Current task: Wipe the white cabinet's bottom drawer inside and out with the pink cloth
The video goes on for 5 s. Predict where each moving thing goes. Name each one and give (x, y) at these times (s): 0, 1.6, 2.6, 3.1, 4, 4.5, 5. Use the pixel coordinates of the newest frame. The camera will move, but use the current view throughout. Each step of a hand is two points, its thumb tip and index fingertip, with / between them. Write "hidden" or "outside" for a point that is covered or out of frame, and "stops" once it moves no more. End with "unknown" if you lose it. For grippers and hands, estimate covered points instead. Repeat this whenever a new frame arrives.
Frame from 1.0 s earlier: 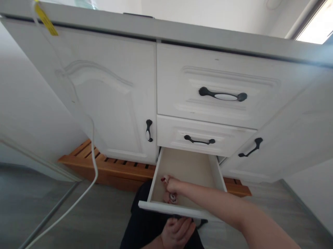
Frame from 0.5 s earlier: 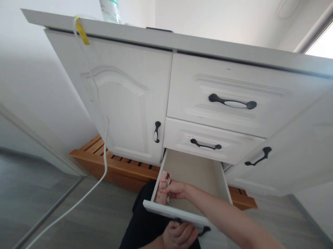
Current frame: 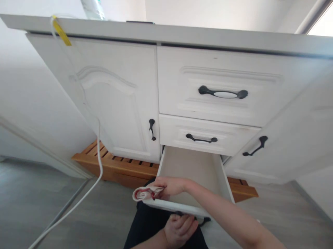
pink cloth: (147, 193) (241, 168) (164, 158) (229, 170) (159, 154) (163, 157) (161, 164)
white bottom drawer with black handle: (188, 204) (192, 161) stops
left hand: (190, 227)/(195, 225) (183, 171)/(196, 161) (154, 188)/(151, 181) stops
right hand: (159, 201)/(153, 202) (243, 174)/(244, 165) (167, 157)/(162, 154) (234, 171)/(230, 167) (161, 154)/(156, 149) (165, 158)/(160, 155) (160, 164)/(157, 161)

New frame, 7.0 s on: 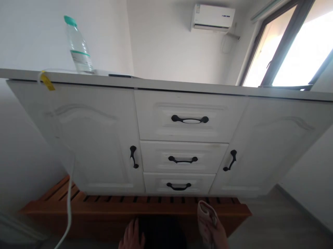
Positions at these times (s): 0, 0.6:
pink cloth: (207, 220) (200, 229)
left hand: (137, 234)/(136, 221) (200, 247)/(189, 217)
right hand: (206, 219)/(208, 213) (201, 242)/(200, 225)

